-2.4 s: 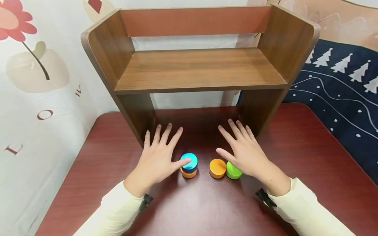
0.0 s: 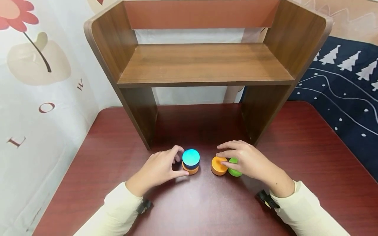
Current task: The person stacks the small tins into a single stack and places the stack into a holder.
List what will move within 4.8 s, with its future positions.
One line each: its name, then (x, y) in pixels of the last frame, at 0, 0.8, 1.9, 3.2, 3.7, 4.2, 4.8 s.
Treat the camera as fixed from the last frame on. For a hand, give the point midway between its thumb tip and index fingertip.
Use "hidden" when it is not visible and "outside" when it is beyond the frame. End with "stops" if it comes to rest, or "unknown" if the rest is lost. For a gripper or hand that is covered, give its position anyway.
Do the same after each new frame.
right hand: (215, 162) (214, 167) stops

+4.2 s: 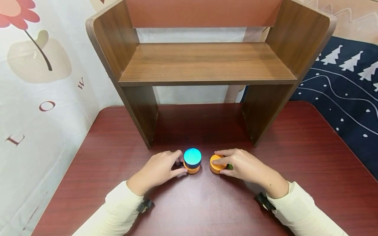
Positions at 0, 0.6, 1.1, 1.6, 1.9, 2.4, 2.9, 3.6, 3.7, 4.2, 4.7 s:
orange round tin: (217, 164) (217, 162) (219, 157) (218, 154) (216, 152) (213, 152) stops
right hand: (212, 169) (212, 167) (213, 164) (212, 161) (210, 159) (207, 157) stops

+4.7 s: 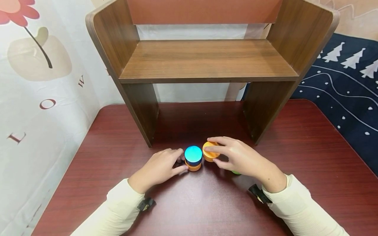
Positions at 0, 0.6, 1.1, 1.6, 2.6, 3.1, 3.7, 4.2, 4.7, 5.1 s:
orange round tin: (211, 151) (213, 149) (213, 149) (212, 150) (209, 150) (206, 149) (201, 148) (198, 148) stops
right hand: (205, 157) (206, 155) (206, 155) (206, 157) (203, 157) (200, 156) (196, 155) (193, 156) stops

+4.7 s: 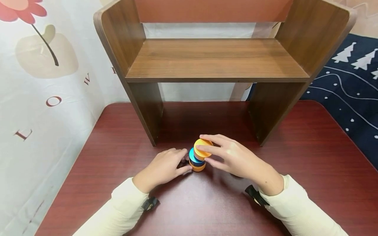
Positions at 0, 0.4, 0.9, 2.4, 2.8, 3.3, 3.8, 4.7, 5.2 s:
right hand: (198, 157) (196, 157) (195, 158) (193, 158) (193, 158) (196, 156) (201, 150) (205, 147) (209, 150)

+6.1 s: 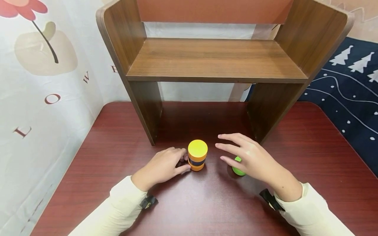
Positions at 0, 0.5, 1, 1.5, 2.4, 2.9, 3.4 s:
right hand: (214, 154) (218, 152) (220, 152) (223, 152) (227, 154) (230, 157) (230, 160)

